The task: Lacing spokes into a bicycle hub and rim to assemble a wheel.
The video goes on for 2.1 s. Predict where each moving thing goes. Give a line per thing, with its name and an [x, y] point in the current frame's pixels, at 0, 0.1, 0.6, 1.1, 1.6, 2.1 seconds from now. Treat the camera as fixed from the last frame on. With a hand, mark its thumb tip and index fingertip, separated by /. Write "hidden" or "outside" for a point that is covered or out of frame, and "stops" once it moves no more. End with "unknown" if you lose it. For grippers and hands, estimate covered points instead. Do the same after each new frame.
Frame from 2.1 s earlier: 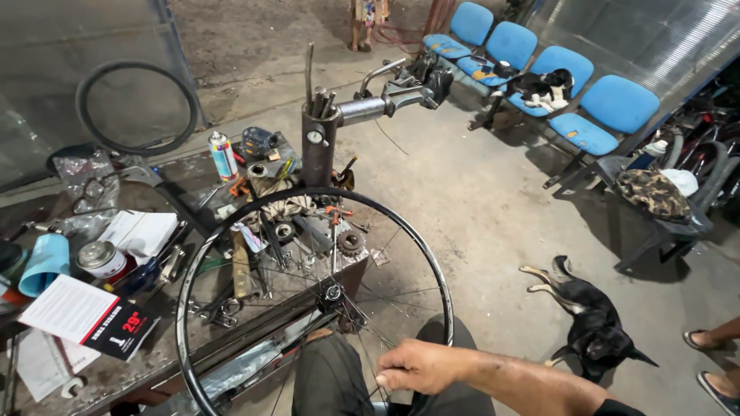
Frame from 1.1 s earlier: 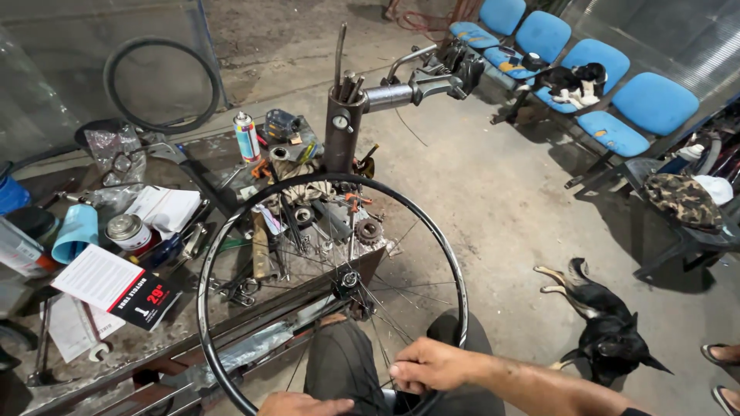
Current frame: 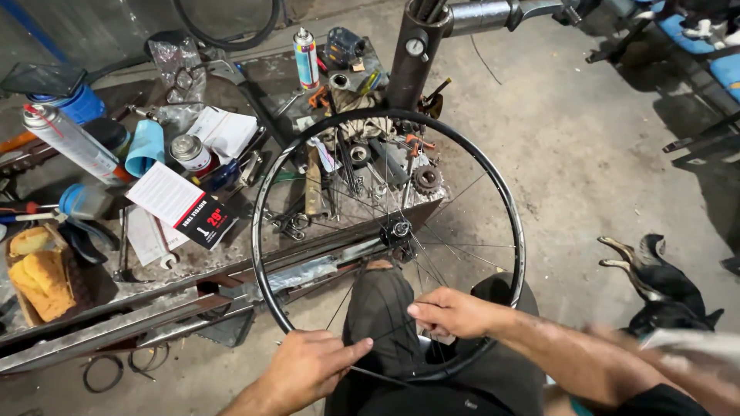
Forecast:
black bicycle wheel: [390, 243] [389, 243] [373, 231] [369, 229] [375, 236] [378, 235]
thin black loose spoke: [372, 340] [372, 337] [343, 315] [353, 341] [238, 331] [235, 330]
left hand: [351, 362]/[370, 343] [347, 360]/[365, 339] [334, 334]/[343, 317] [311, 340]/[325, 321] [240, 348]/[244, 333] [244, 338]/[246, 320]
right hand: [410, 309]/[431, 328] [403, 307]/[429, 328] [387, 282]/[379, 278] [362, 278]/[380, 293] [331, 115]/[345, 99] [336, 106]/[351, 87]

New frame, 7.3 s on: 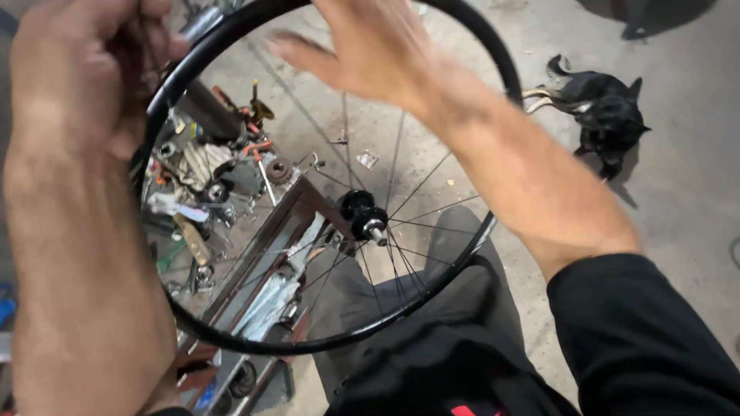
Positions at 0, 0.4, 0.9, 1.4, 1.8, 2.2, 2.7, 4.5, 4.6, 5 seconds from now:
black bicycle wheel: [335, 179] [330, 179] [334, 189] [292, 206] [308, 197] [344, 193] [353, 197] [393, 195] [397, 191] [413, 190]
thin black loose spoke: [148, 46] [118, 49] [79, 31] outside outside [15, 221] [296, 66] hidden hidden outside
left hand: [136, 5]/[158, 19] [106, 8]/[134, 25] [86, 26]/[116, 48] outside outside outside/[28, 214] [326, 121]/[308, 94] unknown

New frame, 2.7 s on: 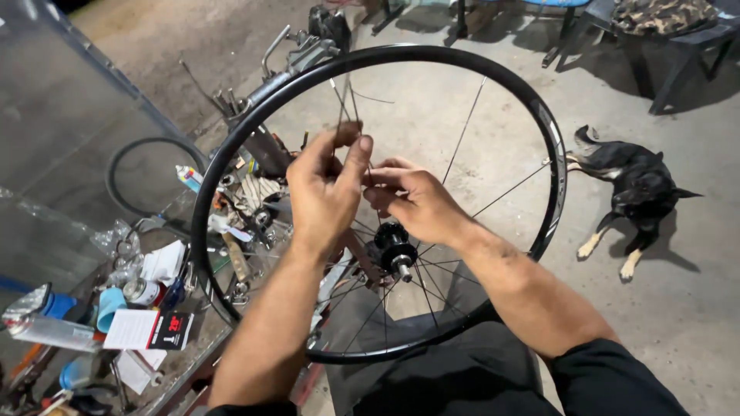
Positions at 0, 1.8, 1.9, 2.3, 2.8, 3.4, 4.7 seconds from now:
black bicycle wheel: [382, 208] [414, 205] [417, 203] [431, 205] [436, 206] [424, 223] [385, 223]
thin black loose spoke: [350, 102] hidden hidden [396, 14] [402, 2] outside outside
right hand: [366, 197]/[357, 181] [393, 134]/[383, 143] [395, 135]/[384, 147] [389, 138]/[380, 155] [389, 138]/[378, 159] [356, 161]/[343, 148] outside

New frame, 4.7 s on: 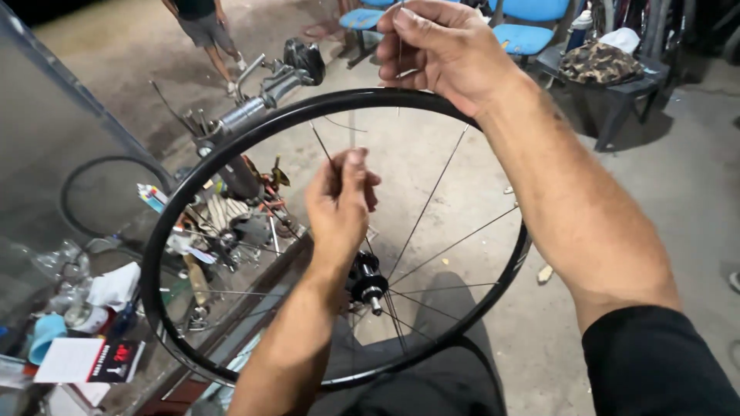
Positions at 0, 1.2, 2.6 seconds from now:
black bicycle wheel: [341, 245] [342, 244] [287, 291]
thin black loose spoke: [400, 40] [412, 31] [257, 59]
left hand: [355, 157]/[365, 156] [386, 163]/[399, 178] [277, 149]/[288, 143]
right hand: [397, 20]/[384, 30] [407, 26]/[394, 29] [242, 53]/[242, 52]

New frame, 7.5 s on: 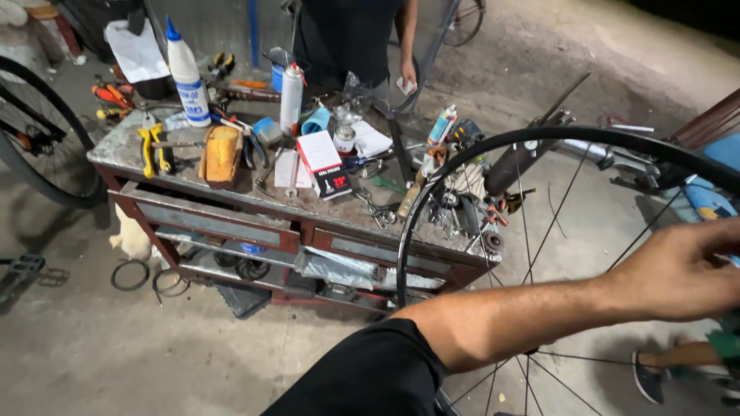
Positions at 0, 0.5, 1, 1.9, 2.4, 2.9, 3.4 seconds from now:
black bicycle wheel: [578, 312] [576, 310] [623, 321] [620, 347] [612, 325] [657, 353] [666, 373]
thin black loose spoke: hidden hidden hidden outside outside outside [684, 92]
left hand: outside outside/[738, 278] outside outside outside outside outside/[725, 120]

